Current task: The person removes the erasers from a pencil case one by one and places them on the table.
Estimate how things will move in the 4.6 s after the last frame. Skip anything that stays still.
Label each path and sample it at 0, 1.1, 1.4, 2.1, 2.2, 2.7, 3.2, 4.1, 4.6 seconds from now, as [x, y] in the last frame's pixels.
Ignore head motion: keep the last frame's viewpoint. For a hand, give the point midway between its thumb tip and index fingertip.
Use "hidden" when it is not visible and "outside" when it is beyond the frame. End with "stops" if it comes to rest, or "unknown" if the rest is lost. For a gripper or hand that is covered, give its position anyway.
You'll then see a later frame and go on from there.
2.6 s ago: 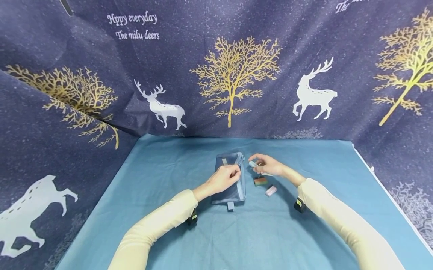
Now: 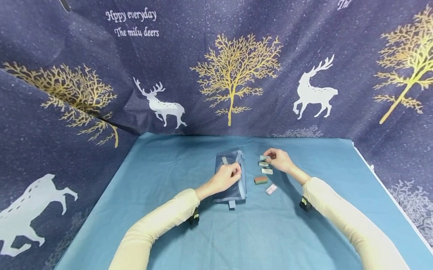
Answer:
light blue eraser: [265, 157] [273, 156] [275, 156] [279, 157] [280, 157] [283, 159] [284, 160] [283, 160] hidden
right hand: [264, 159] [274, 157] [276, 157] [281, 157] [282, 157] [285, 159] [284, 160] [285, 153] [281, 154]

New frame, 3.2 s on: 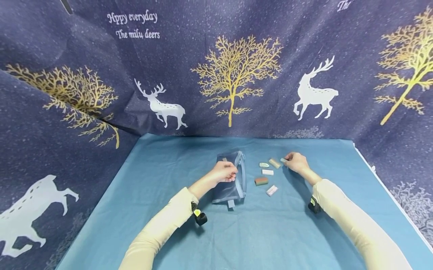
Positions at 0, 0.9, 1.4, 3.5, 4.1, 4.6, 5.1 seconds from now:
right hand: [285, 161] [286, 154] [281, 155] [260, 167] [251, 167] [244, 171] [239, 178]

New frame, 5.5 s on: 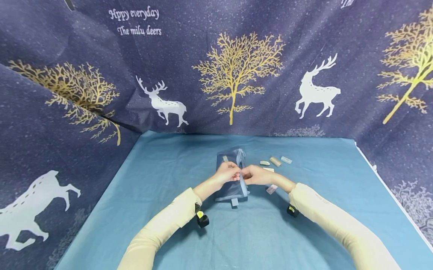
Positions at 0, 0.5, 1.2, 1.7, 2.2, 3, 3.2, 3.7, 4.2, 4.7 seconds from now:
right hand: [239, 183] [235, 186] [233, 186] [230, 186] [224, 188] [237, 174] stops

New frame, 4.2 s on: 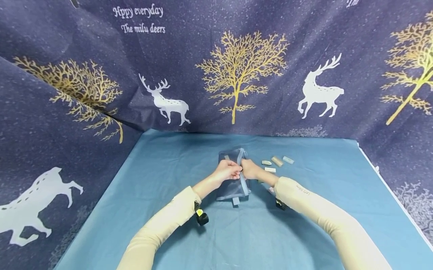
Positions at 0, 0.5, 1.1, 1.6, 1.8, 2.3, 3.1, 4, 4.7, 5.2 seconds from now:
white eraser: hidden hidden [242, 168] [243, 169] [244, 170] [245, 171] [250, 172] [256, 173] [266, 174] [272, 173]
right hand: [240, 172] [241, 172] [242, 170] [243, 171] [244, 171] [245, 172] [249, 173] [256, 174] [265, 176] [271, 176]

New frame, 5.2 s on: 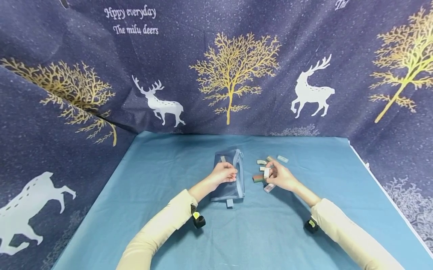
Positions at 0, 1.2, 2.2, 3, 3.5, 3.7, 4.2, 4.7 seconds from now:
white eraser: [267, 173] [274, 170] [281, 173] [281, 172] hidden hidden hidden [282, 171]
right hand: [266, 175] [274, 171] [281, 173] [282, 169] [278, 168] [276, 168] [267, 171] [252, 171]

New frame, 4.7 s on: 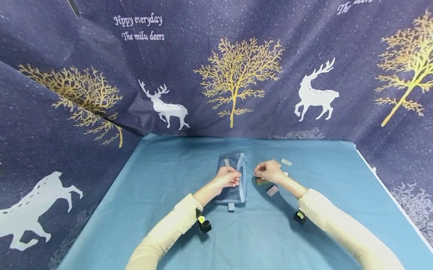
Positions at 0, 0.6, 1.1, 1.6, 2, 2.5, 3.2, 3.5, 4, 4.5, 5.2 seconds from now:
right hand: [255, 174] [244, 170] [241, 168] [235, 169] [236, 172] [238, 175] stops

